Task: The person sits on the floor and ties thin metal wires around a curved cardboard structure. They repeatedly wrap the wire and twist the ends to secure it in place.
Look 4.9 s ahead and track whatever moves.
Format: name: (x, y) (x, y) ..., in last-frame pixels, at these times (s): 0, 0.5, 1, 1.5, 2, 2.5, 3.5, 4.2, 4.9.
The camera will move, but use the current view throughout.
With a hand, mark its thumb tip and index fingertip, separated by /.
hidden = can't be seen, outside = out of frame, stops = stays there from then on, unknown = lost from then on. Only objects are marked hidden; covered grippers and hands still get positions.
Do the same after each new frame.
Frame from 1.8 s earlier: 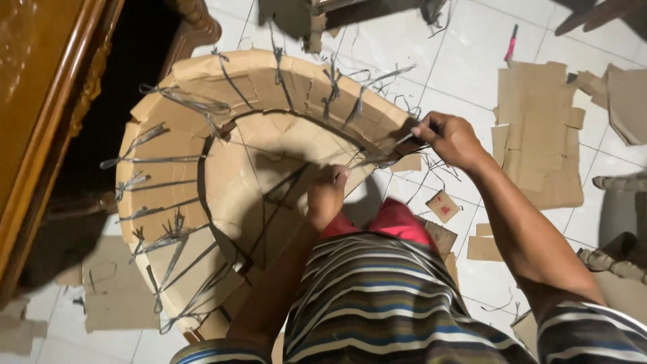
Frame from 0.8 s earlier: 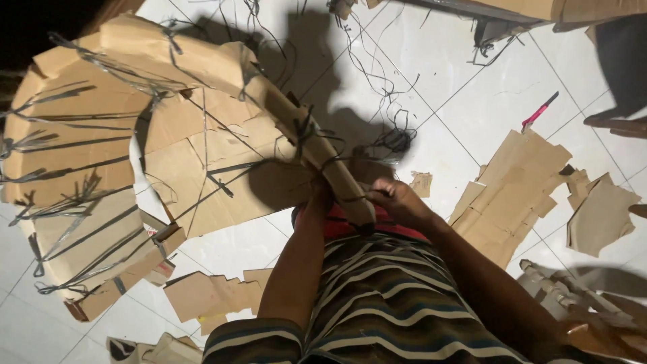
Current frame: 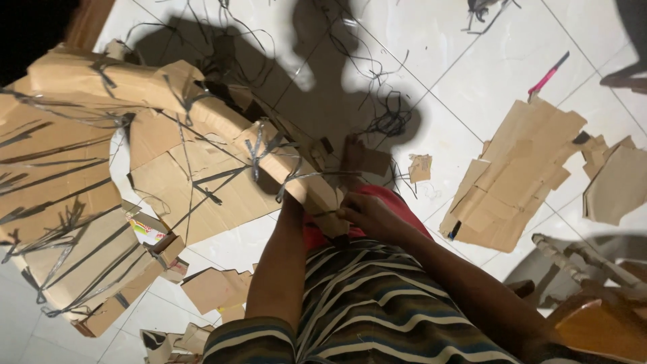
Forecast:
thin black tying string: (326, 213) (331, 213) (330, 211) (324, 216) (339, 216) (342, 212) (334, 237) (356, 218) (322, 261)
left hand: (307, 183)/(298, 176) (300, 193)/(293, 190) (301, 171)/(296, 173) (285, 220)/(284, 219) (331, 220)/(331, 221) (322, 212)/(320, 218) (340, 230)/(341, 220) (351, 227)/(353, 217) (310, 281)/(312, 268)
right hand: (338, 205)/(339, 211) (340, 178)/(342, 169) (328, 157)/(328, 165) (344, 177)/(343, 192) (341, 202)/(337, 219) (361, 201)/(356, 212) (343, 238)/(338, 252) (363, 209)/(353, 223) (337, 239)/(332, 256)

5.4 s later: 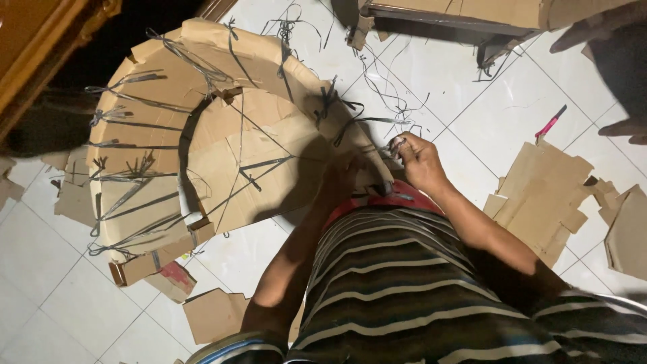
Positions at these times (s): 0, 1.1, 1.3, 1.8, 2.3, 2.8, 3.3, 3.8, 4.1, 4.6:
thin black tying string: (382, 151) (379, 151) (375, 152) (374, 152) (377, 158) (374, 164) (369, 158) (374, 161) (373, 160) (368, 165)
left hand: (363, 161)/(359, 164) (383, 147)/(380, 149) (378, 146)/(374, 151) (373, 146)/(367, 147) (363, 147)/(361, 138) (382, 176)/(372, 162) (364, 180)/(363, 164) (356, 178)/(346, 181) (351, 187)/(344, 180) (342, 165)/(346, 170)
right hand: (399, 141)/(392, 154) (384, 150)/(380, 146) (381, 161)/(378, 152) (381, 159)/(380, 156) (389, 170)/(386, 164) (381, 168)/(383, 171) (384, 169)/(378, 168) (403, 162)/(398, 162) (399, 151)/(400, 161) (390, 138)/(387, 147)

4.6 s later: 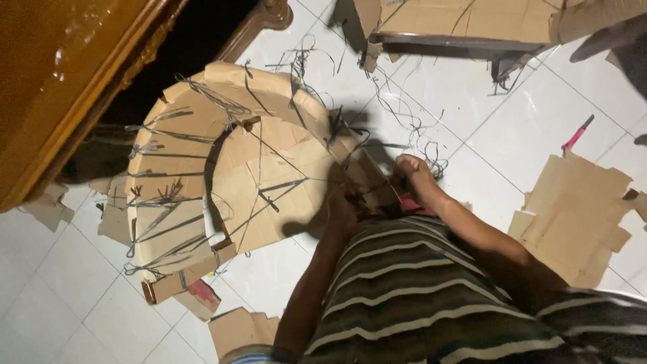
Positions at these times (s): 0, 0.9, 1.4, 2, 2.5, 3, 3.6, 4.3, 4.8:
thin black tying string: (377, 187) (369, 183) (379, 178) (396, 173) (382, 172) (385, 172) (384, 178) (385, 182) (389, 179)
left hand: (352, 188)/(356, 192) (366, 190)/(365, 181) (379, 178)/(383, 180) (391, 178)/(388, 174) (388, 181)/(388, 181) (381, 172)/(380, 191) (375, 173)/(371, 169) (380, 181)/(374, 167) (384, 184)/(381, 174)
right hand: (397, 161)/(394, 169) (381, 195)/(382, 183) (376, 181)/(374, 188) (410, 156)/(402, 158) (375, 163)/(370, 168) (389, 174)/(382, 164) (384, 183)/(381, 183) (391, 186)/(393, 183) (386, 183)/(386, 183)

